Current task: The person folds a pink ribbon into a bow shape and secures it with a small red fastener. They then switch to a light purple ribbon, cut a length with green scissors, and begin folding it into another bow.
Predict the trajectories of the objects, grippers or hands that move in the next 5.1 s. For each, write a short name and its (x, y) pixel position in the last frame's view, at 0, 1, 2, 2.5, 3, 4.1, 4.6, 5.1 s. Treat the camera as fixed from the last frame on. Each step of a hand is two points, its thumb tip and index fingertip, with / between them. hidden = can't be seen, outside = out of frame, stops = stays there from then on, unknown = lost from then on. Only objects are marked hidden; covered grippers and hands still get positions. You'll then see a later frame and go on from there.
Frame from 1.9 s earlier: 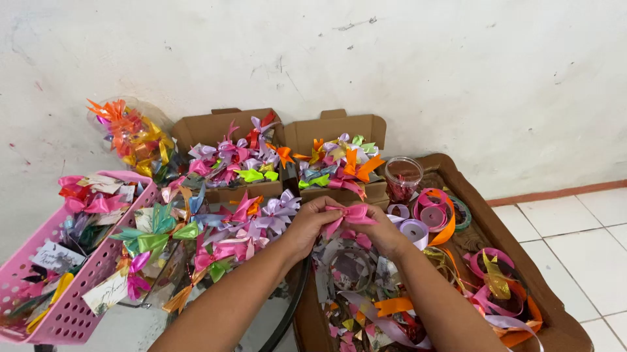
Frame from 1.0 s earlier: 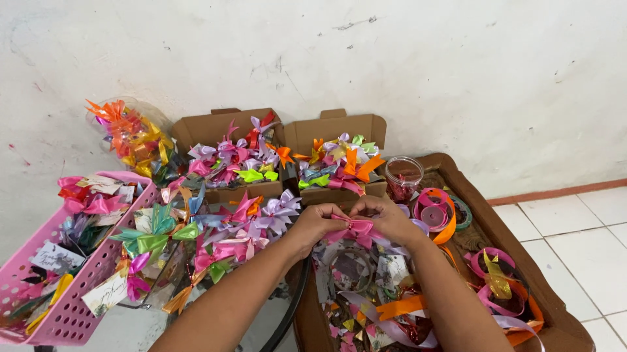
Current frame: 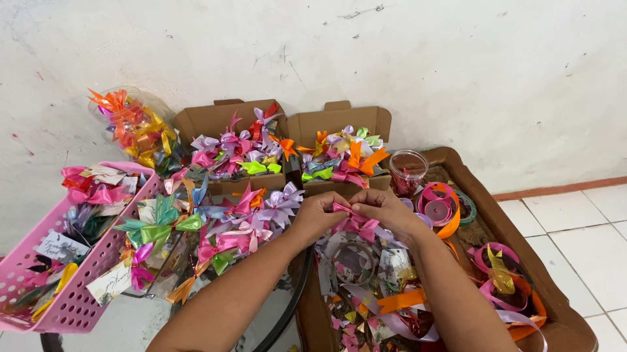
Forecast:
pink ribbon bow: (351, 214) (340, 209) (345, 203) (340, 200) (341, 197) (345, 200) (344, 199) (346, 205)
left hand: (347, 216)/(350, 205) (341, 208)/(342, 203) (349, 203)/(345, 193) (339, 190)/(336, 187) (340, 188)/(336, 184) (342, 192)/(338, 190) (338, 191)/(335, 188) (347, 200)/(344, 194)
right hand: (352, 207)/(350, 203) (346, 205)/(345, 201) (347, 195)/(346, 194) (337, 205)/(341, 183) (331, 208)/(333, 209) (334, 208)/(341, 215) (336, 214)/(337, 200) (345, 199)/(346, 196)

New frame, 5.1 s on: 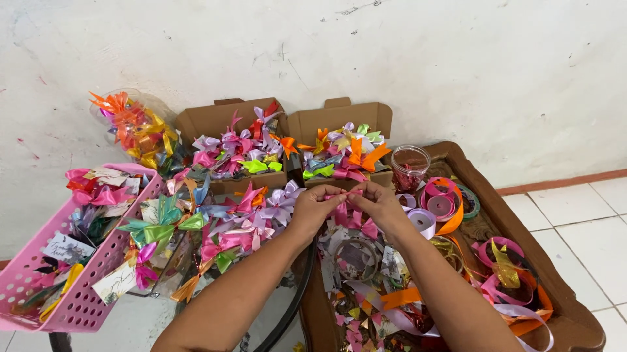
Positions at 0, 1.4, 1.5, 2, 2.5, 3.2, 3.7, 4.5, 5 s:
pink ribbon bow: (346, 201) (340, 208) (340, 208) (338, 201) (334, 201) (341, 196) (351, 198) (350, 187) (350, 187)
left hand: (347, 196)/(344, 190) (342, 200)/(343, 196) (340, 198)/(340, 193) (339, 189)/(338, 186) (334, 186)/(335, 183) (337, 187)/(337, 183) (348, 200)/(346, 194) (344, 193)/(341, 189) (341, 189)/(340, 188)
right hand: (345, 195)/(345, 193) (343, 195)/(343, 192) (343, 198)/(344, 195) (344, 196)/(344, 193) (338, 202)/(333, 196) (343, 193)/(350, 171) (351, 189)/(353, 175) (348, 195)/(349, 198) (350, 195)/(350, 202)

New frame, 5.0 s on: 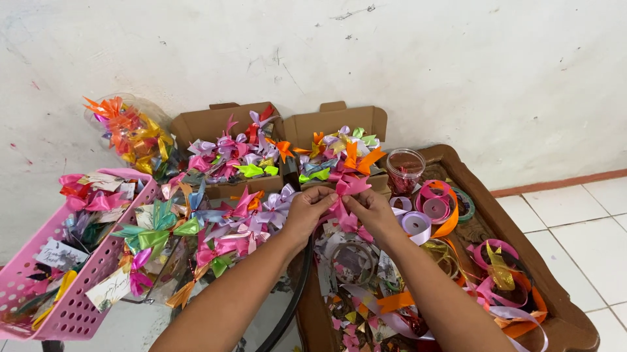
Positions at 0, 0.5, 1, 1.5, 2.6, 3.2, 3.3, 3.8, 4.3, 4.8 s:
pink ribbon bow: (347, 192) (347, 189) (348, 188) (347, 191) (344, 196) (344, 188) (343, 189) (345, 194) (341, 199) (336, 202)
left hand: (339, 193)/(337, 192) (341, 195)/(340, 192) (341, 195)/(338, 192) (343, 198)/(341, 195) (337, 193)/(337, 196) (340, 195)/(336, 195) (339, 196)/(335, 198) (339, 196)/(339, 200) (335, 191)/(339, 197) (323, 185)/(333, 188)
right hand: (347, 199)/(348, 206) (345, 193)/(347, 195) (343, 198)/(344, 195) (343, 197)/(344, 197) (346, 193)/(349, 195) (334, 205)/(336, 196) (335, 205)/(338, 192) (345, 200)/(348, 189) (338, 197)/(341, 198) (333, 204)/(339, 207)

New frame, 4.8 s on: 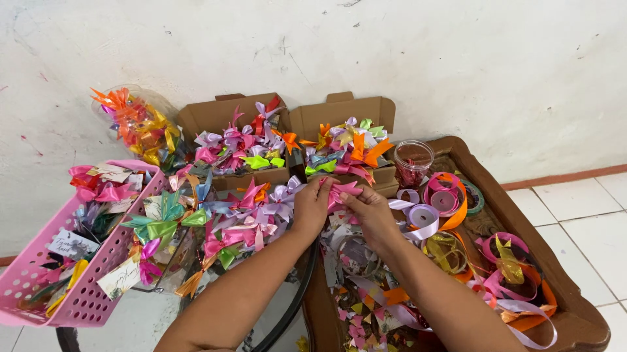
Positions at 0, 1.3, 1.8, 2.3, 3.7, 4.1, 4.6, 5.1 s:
pink ribbon bow: (341, 193) (339, 135) stops
left hand: (328, 176)/(339, 179) (325, 174)/(334, 169) (335, 180)/(343, 180) (340, 183)/(348, 180) (363, 211)/(367, 194) (357, 212)/(359, 206) (351, 207)/(352, 202) (353, 208)/(352, 209)
right hand: (338, 195)/(344, 198) (372, 151)/(378, 145) (371, 215)/(370, 209) (372, 209)/(371, 187) (379, 208)/(380, 205) (362, 210)/(365, 200) (371, 219)/(374, 217) (359, 235)/(366, 232)

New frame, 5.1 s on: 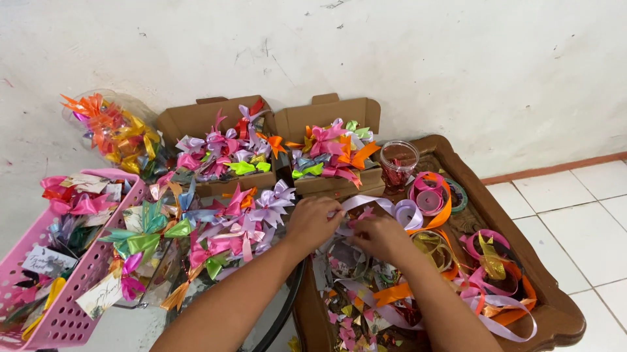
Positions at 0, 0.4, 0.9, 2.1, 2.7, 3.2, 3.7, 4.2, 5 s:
pink ribbon bow: (362, 219) (362, 219) (363, 220) (354, 226) (354, 220) (353, 219) (366, 194) (358, 187) (337, 130)
left hand: (342, 212)/(341, 213) (346, 215)/(342, 219) (346, 214)/(344, 219) (351, 228)/(354, 212) (347, 215)/(349, 214) (346, 215)/(350, 209) (348, 215)/(351, 208) stops
right hand: (350, 238)/(356, 235) (346, 233)/(354, 226) (355, 235)/(359, 225) (366, 218)/(359, 206) (353, 217)/(350, 207) (357, 215)/(354, 212) (379, 195)/(379, 195) (372, 195)/(373, 191) (374, 139)/(374, 141)

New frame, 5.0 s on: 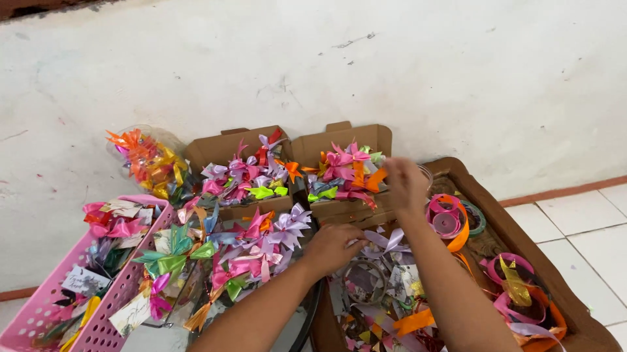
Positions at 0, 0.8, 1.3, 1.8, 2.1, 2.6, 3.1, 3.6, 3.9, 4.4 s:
light purple ribbon roll: (425, 236) (425, 236) (425, 236) (408, 236) (390, 241) (379, 239) (402, 239) (401, 240) (397, 244) (395, 246)
left hand: (365, 241)/(367, 241) (364, 240)/(366, 243) (365, 240)/(365, 243) (364, 241)/(365, 243) (363, 237)/(366, 236) (365, 242)/(364, 243) (352, 221)/(354, 215) (358, 228)/(363, 223) (373, 251)/(380, 247) (369, 239)/(368, 209)
right hand: (387, 162)/(386, 165) (386, 245)/(377, 240) (448, 216)/(455, 210) (415, 229)/(416, 223) (394, 237)/(396, 231) (382, 232)/(380, 230) (411, 218)/(411, 218) (408, 221)/(408, 218) (393, 217)/(382, 215) (380, 236)/(374, 253)

